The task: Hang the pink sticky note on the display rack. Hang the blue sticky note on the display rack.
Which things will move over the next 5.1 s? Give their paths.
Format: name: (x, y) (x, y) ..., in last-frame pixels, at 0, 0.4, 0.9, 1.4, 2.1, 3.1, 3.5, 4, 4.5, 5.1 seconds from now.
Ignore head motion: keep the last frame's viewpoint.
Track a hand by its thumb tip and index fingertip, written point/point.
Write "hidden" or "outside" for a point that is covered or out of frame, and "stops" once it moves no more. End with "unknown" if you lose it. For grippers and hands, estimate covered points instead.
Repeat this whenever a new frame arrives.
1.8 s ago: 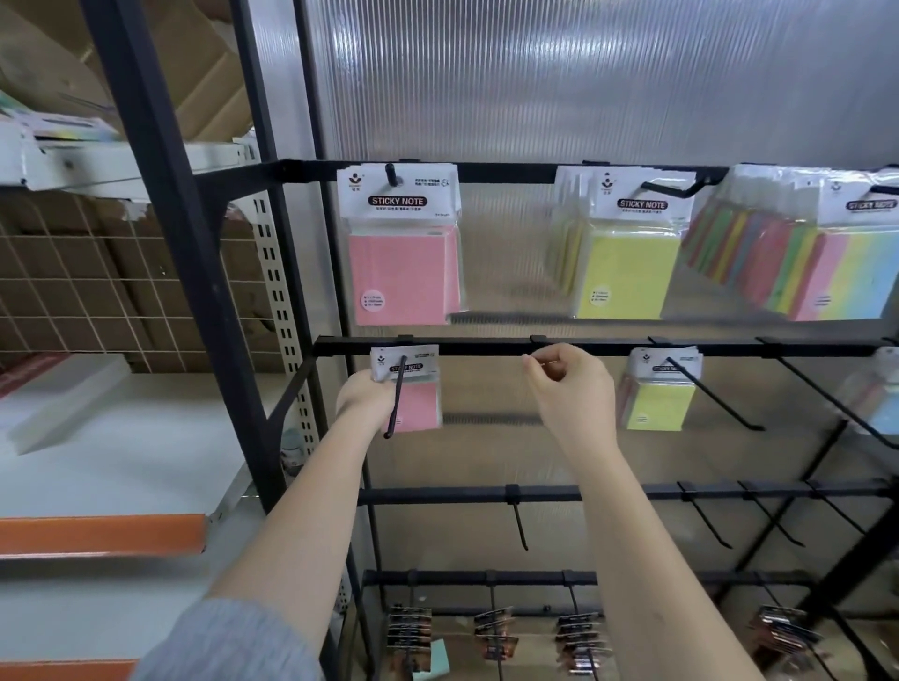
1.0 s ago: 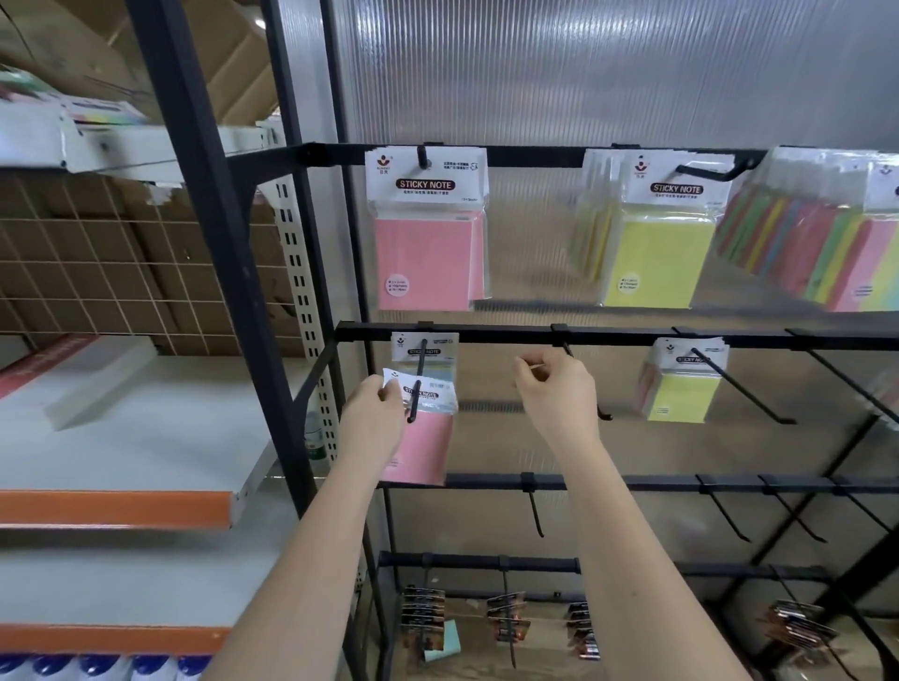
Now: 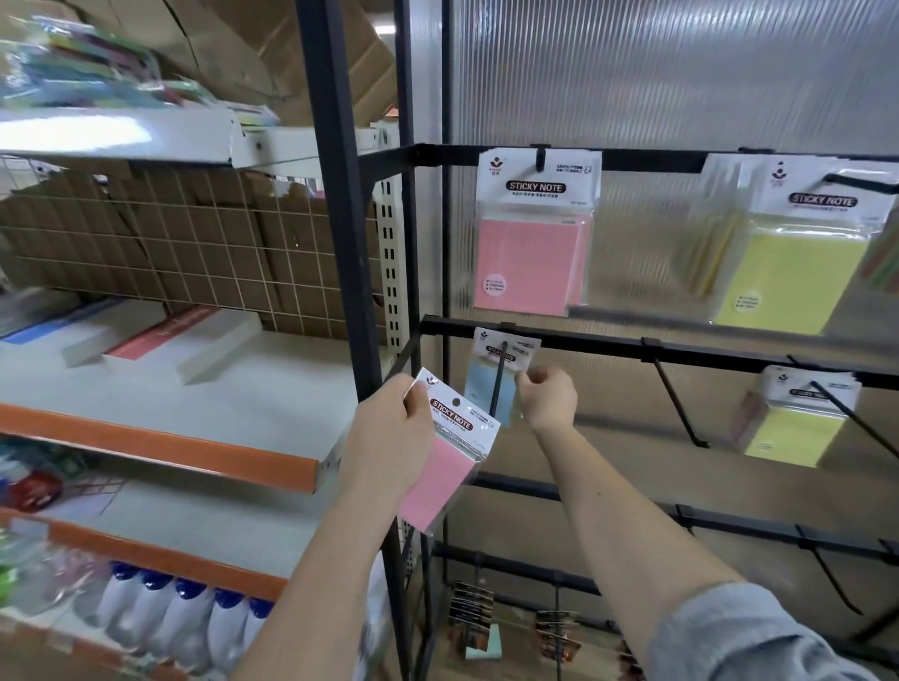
pink sticky note pack: (444, 452) (424, 434) (379, 411) (386, 405) (526, 237) (551, 223) (542, 236) (544, 237) (531, 235) hidden
blue sticky note pack: (497, 376) (498, 388) (466, 448) (442, 486) (615, 501) (647, 492) (639, 488) (655, 486) (865, 586) hidden
left hand: (415, 378)/(415, 414) (397, 357)/(397, 394) (347, 331)/(344, 369) (363, 319)/(360, 360) (496, 149)/(487, 199) (518, 135)/(511, 183) (504, 150)/(497, 193) (535, 184)/(504, 204) (568, 309)/(551, 276) outside
right hand: (524, 372)/(525, 373) (521, 368)/(515, 389) (526, 387)/(526, 433) (561, 391)/(568, 459) (700, 383)/(722, 465) (714, 384)/(700, 454) (708, 383)/(694, 451) (758, 387)/(729, 471) outside outside

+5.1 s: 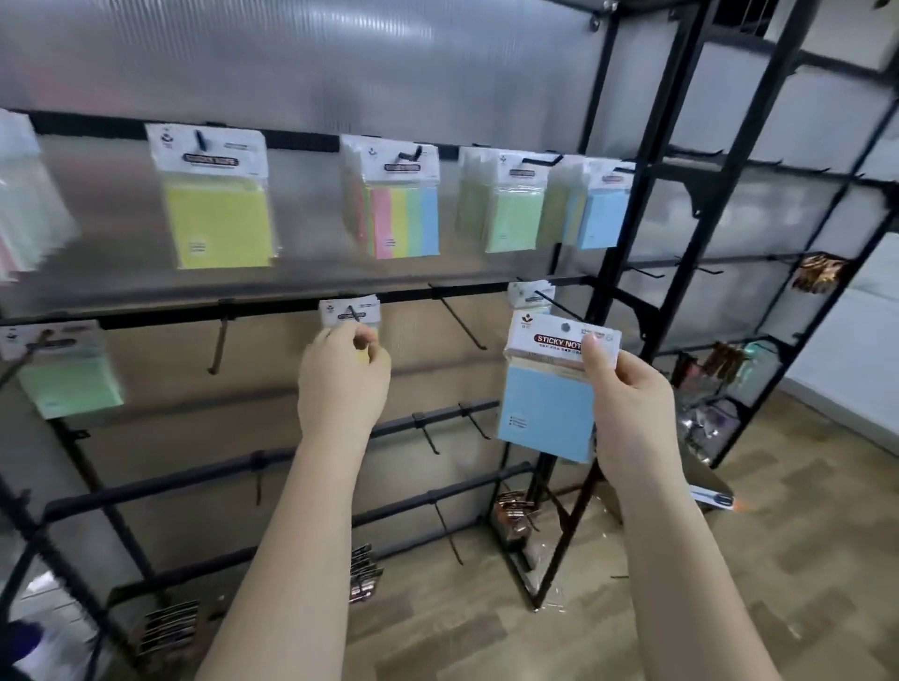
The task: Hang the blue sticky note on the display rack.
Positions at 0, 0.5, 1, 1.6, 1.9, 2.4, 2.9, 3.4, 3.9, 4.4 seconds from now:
blue sticky note pack: (555, 389) (668, 331) (644, 204) (643, 198) (639, 205) (622, 207) stops
blue sticky note pack: (531, 299) (531, 299) (531, 299) (531, 299) (531, 299) (531, 299) (531, 299) (526, 317) (552, 327) (614, 340)
left hand: (367, 343)/(373, 338) (486, 324)/(491, 325) (504, 287)/(504, 290) (495, 286)/(494, 287) (498, 283)/(497, 285) (500, 299)/(499, 299) (493, 310)/(497, 310) (484, 318)/(491, 317) (489, 311)/(493, 312) (521, 309)/(508, 314)
right hand: (588, 331)/(564, 357) (683, 286)/(665, 312) (658, 165)/(644, 192) (654, 159)/(637, 184) (643, 166)/(628, 194) (624, 168)/(625, 173) (600, 251)/(591, 256) (548, 309)/(547, 309) (564, 304)/(569, 318) (606, 295)/(605, 321)

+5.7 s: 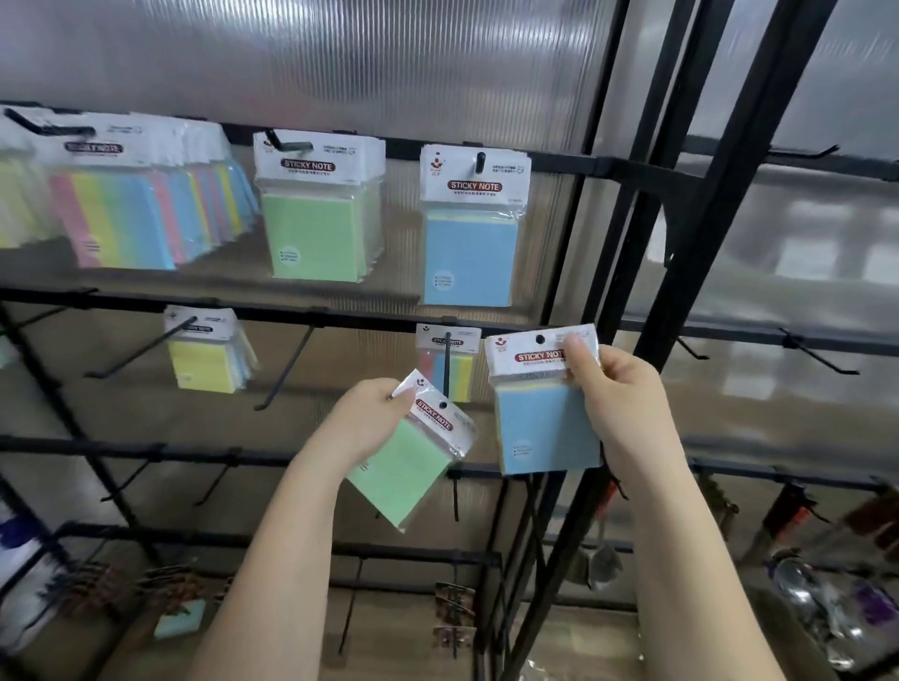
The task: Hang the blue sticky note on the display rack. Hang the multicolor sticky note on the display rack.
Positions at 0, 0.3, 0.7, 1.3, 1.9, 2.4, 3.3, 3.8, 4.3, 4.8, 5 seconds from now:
blue sticky note pack: (545, 400) (525, 366) (484, 253) (471, 236) (464, 236) (471, 233) stops
green sticky note pack: (412, 452) (351, 440) (307, 413) (292, 395) (289, 372) (285, 347) (271, 208) (294, 211) (307, 208) stops
left hand: (408, 385)/(409, 411) (350, 365)/(348, 396) (307, 338)/(311, 371) (290, 318)/(304, 356) (268, 298)/(289, 330) (266, 279)/(287, 300) (242, 140)/(211, 177) (265, 142)/(238, 185) (271, 171)/(259, 188) (259, 312)/(273, 319) (272, 341)/(283, 341)
right hand: (568, 332)/(545, 368) (560, 299)/(537, 343) (503, 185)/(489, 205) (490, 165)/(480, 185) (493, 177)/(499, 214) (496, 181)/(526, 174) (467, 327)/(464, 323) (472, 333)/(470, 328) (482, 343)/(474, 338) (465, 367)/(459, 360) (461, 361)/(455, 358)

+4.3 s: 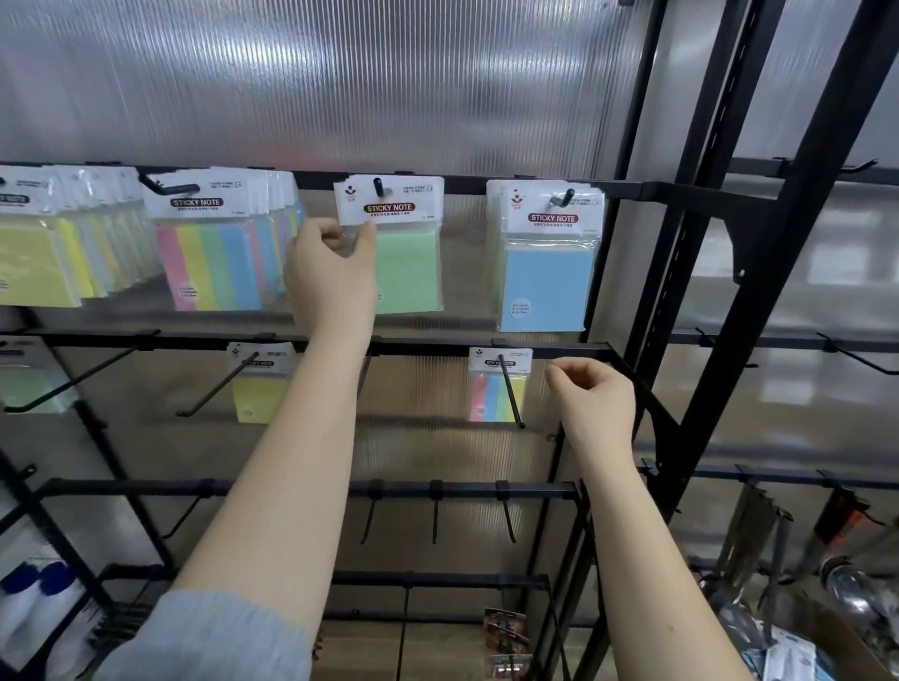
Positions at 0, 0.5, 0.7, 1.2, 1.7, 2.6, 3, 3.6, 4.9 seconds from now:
multicolor sticky note pack: (499, 385) (499, 385) (497, 385) (494, 390) (502, 431) (622, 440) (647, 412) (648, 421) (632, 459)
blue sticky note pack: hidden hidden hidden hidden (506, 377) (506, 377) (516, 384) (523, 385) (462, 494)
left hand: (360, 214)/(346, 230) (338, 345)/(349, 351) (347, 372)/(354, 372) (349, 382)/(360, 383) (353, 395)/(365, 398) (471, 376)/(468, 379) (489, 368)/(493, 375) (494, 369)/(498, 381) (444, 405)/(452, 432)
right hand: (554, 364)/(547, 359) (525, 388)/(516, 381) (519, 381)/(510, 379) (511, 379)/(512, 383) (523, 401)/(521, 424) (635, 366)/(623, 404) (662, 341)/(650, 380) (664, 348)/(647, 384) (686, 389)/(668, 434)

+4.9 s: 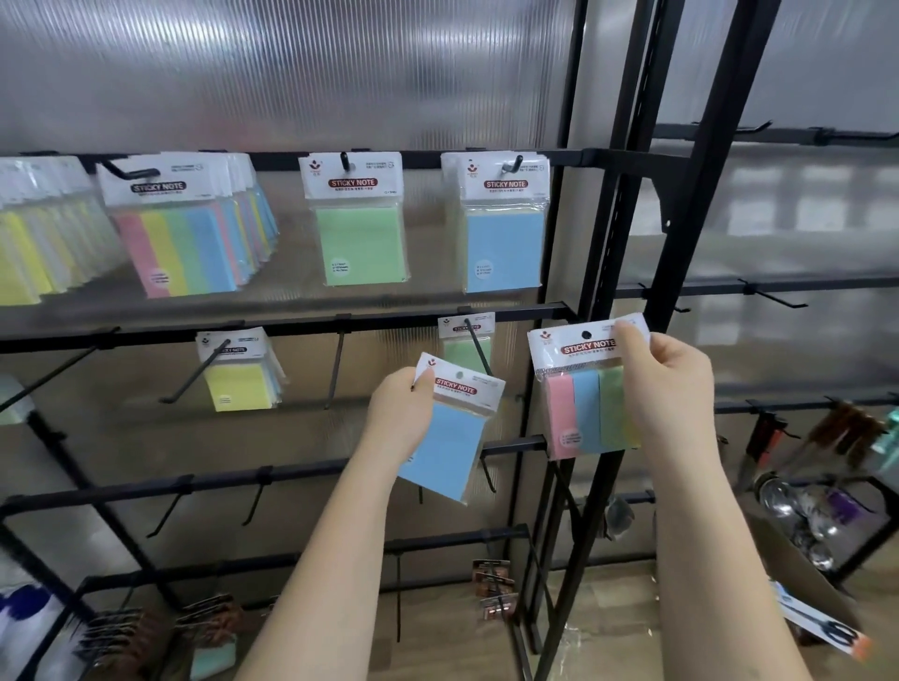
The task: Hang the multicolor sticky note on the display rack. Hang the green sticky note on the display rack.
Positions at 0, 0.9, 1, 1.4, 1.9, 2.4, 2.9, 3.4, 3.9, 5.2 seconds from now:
multicolor sticky note pack: (589, 388) (224, 359) (191, 319) (124, 226) (161, 229) stops
blue sticky note pack: (449, 428) (6, 501) outside outside outside (7, 436) (207, 419) (439, 308) (519, 212) (509, 224)
left hand: (422, 365)/(431, 390) outside/(23, 445) outside outside outside outside (152, 350)/(181, 387) (401, 239)/(399, 293) (491, 153)/(477, 206) (348, 337)/(358, 354)
right hand: (628, 322)/(616, 365) (210, 296)/(231, 342) (169, 256)/(204, 298) (119, 163)/(139, 211) (164, 167)/(186, 192) (270, 271)/(260, 269) (449, 364)/(445, 382) (551, 343)/(546, 333) (556, 337)/(547, 327) (478, 340)/(473, 346)

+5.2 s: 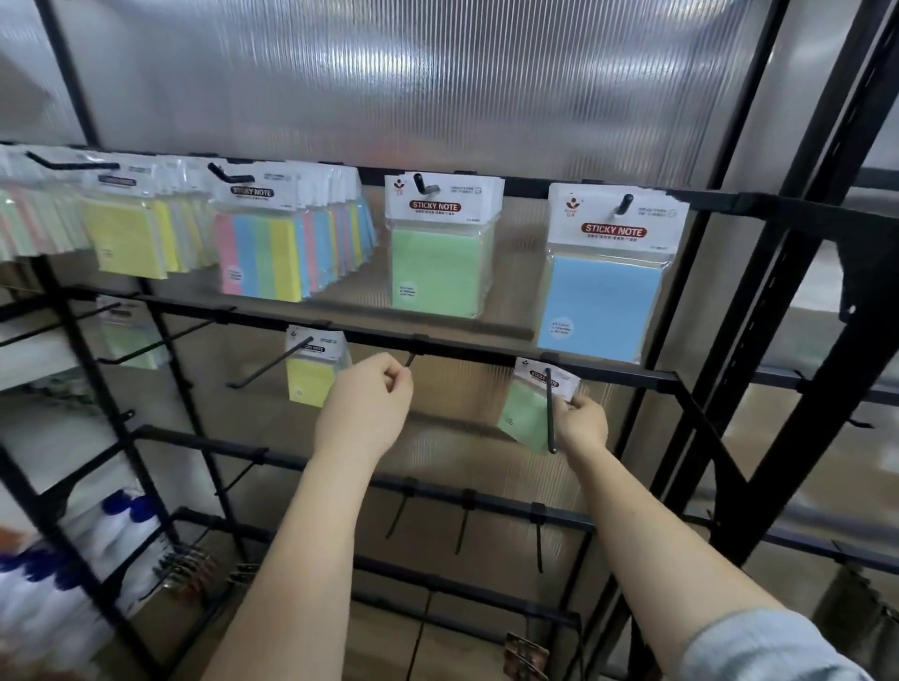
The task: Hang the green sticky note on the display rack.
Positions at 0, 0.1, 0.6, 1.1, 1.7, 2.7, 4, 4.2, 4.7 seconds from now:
green sticky note pack: (537, 404) (536, 406) (542, 475) (507, 447) (426, 240) (448, 248) (495, 254) stops
left hand: (401, 365)/(407, 385) (384, 381)/(395, 395) (332, 397)/(347, 406) (268, 394)/(281, 407) (282, 366)/(294, 373) (303, 336)/(310, 343) (202, 325)/(210, 328) (204, 326)/(212, 328) (206, 326)/(219, 329)
right hand: (557, 394)/(550, 399) (560, 399)/(545, 410) (580, 446)/(558, 485) (544, 420)/(514, 465) (438, 173)/(432, 234) (463, 209)/(488, 203) (336, 352)/(364, 347) (328, 360)/(349, 354) (312, 356)/(300, 377)

